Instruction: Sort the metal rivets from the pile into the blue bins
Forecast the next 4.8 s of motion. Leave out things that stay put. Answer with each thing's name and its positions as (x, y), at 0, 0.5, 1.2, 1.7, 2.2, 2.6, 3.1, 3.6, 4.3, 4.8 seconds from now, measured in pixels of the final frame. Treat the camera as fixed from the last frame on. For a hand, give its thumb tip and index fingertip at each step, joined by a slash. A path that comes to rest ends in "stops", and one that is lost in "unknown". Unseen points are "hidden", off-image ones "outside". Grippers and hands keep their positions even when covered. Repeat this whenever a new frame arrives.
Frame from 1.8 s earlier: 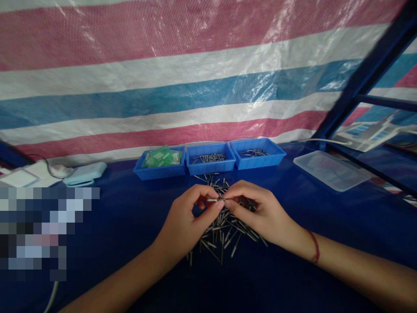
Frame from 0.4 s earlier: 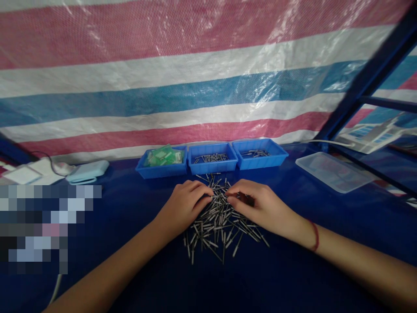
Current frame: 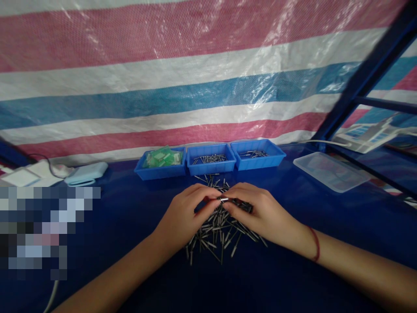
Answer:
slim metal rivet: (222, 200) (221, 198) (223, 199) (227, 197) (228, 186) (251, 153) hidden hidden hidden hidden
left hand: (217, 202)/(221, 198) (218, 199)/(219, 197) (218, 201)/(221, 198) (216, 200)/(220, 198) (217, 197)/(218, 192) (207, 194)/(210, 189) (207, 202)/(209, 204) (215, 204)/(218, 204) (218, 203)/(220, 204) (215, 201)/(217, 200)
right hand: (226, 206)/(220, 206) (227, 203)/(222, 212) (227, 203)/(223, 209) (230, 199)/(229, 200) (240, 187)/(240, 190) (259, 155)/(259, 151) (238, 186)/(233, 184) (227, 208)/(222, 204) (223, 211)/(219, 209) (228, 201)/(226, 202)

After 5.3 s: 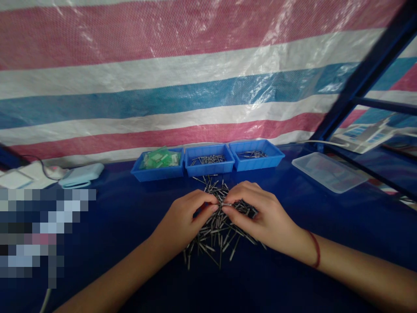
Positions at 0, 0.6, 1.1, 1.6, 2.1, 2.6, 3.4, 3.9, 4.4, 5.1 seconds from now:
slim metal rivet: (222, 204) (250, 154) hidden hidden hidden hidden hidden hidden hidden hidden
slim metal rivet: hidden hidden hidden hidden (213, 198) (218, 196) (227, 203) (216, 204) (216, 205) hidden
left hand: (215, 206)/(219, 207) (211, 204)/(215, 189) (210, 211)/(208, 207) (208, 212)/(212, 211) (210, 200)/(215, 199) (212, 194)/(213, 195) (227, 211)/(229, 209) (221, 208)/(218, 207) (221, 207)/(215, 204) (202, 213)/(208, 212)
right hand: (227, 209)/(228, 209) (255, 154)/(256, 160) (243, 174)/(243, 181) (234, 196)/(232, 202) (224, 209)/(222, 206) (227, 204)/(223, 205) (230, 208)/(226, 207) (230, 205)/(225, 204) (225, 209)/(217, 209) (249, 167)/(247, 162)

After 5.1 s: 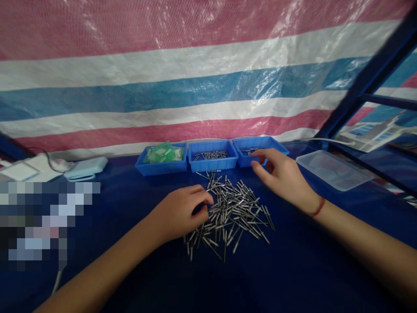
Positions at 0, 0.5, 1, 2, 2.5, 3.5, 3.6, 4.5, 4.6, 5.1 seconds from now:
slim metal rivet: hidden hidden (216, 195) (225, 201) (225, 196) (257, 148) hidden hidden hidden hidden
left hand: (206, 207)/(212, 206) (210, 211)/(210, 213) (215, 197)/(217, 199) (223, 200)/(224, 199) (218, 196)/(221, 195) (212, 193)/(220, 180) (212, 192)/(219, 186) (215, 210)/(215, 207) (215, 212)/(216, 209) (210, 206)/(218, 205)
right hand: (254, 163)/(251, 157) (244, 179)/(238, 175) (233, 198)/(227, 197) (224, 211)/(221, 215) (228, 203)/(230, 205) (264, 153)/(263, 155) (265, 148)/(264, 146) (240, 189)/(232, 183) (238, 191)/(230, 185) (235, 196)/(228, 193)

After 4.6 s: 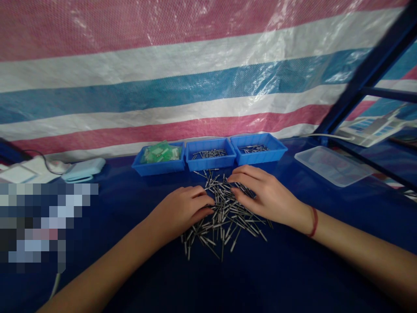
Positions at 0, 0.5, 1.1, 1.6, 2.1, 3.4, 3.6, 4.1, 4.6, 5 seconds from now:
slim metal rivet: hidden hidden (221, 196) (225, 196) (226, 195) (253, 147) hidden hidden hidden hidden
left hand: (212, 211)/(214, 208) (207, 205)/(216, 204) (217, 194)/(215, 194) (223, 200)/(226, 196) (226, 202)/(228, 202) (213, 193)/(211, 180) (201, 184)/(202, 178) (203, 189)/(204, 192) (220, 196)/(222, 202) (226, 200)/(227, 200)
right hand: (235, 190)/(227, 184) (232, 195)/(225, 192) (227, 204)/(225, 200) (230, 200)/(229, 200) (231, 199)/(230, 200) (259, 146)/(260, 151) (256, 154)/(256, 156) (238, 178)/(236, 179) (229, 194)/(223, 194) (229, 195)/(225, 198)

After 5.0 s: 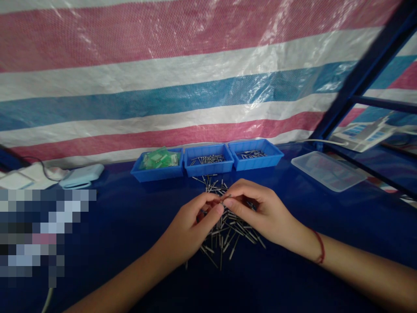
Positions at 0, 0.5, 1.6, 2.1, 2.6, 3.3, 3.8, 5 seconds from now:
slim metal rivet: hidden hidden hidden hidden (212, 202) (217, 201) (219, 202) (227, 186)
left hand: (224, 206)/(226, 207) (220, 207)/(219, 206) (200, 193)/(201, 194) (205, 211)/(207, 212) (207, 203)/(211, 204) (211, 200)/(212, 198) (214, 202)/(215, 200) (210, 196)/(215, 193)
right hand: (227, 202)/(223, 205) (227, 203)/(225, 203) (259, 151)/(259, 164) (234, 181)/(240, 193) (224, 208)/(222, 206) (223, 206)/(219, 211) (223, 208)/(218, 210) (239, 187)/(240, 194)

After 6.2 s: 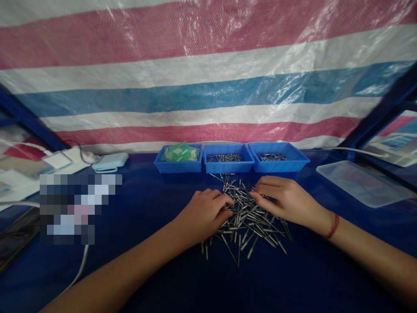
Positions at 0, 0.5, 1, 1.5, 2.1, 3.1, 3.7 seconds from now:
slim metal rivet: hidden hidden (244, 200) (247, 199) (246, 200) (268, 155) hidden
left hand: (232, 213)/(233, 207) (230, 211)/(231, 212) (236, 203)/(239, 203) (244, 206)/(246, 208) (245, 209)/(246, 210) (246, 215)/(243, 195) (227, 209)/(225, 211)
right hand: (253, 195)/(258, 203) (252, 198)/(256, 205) (247, 208)/(240, 202) (248, 203)/(247, 203) (250, 204)/(248, 204) (273, 163)/(270, 172) (265, 174)/(264, 167)

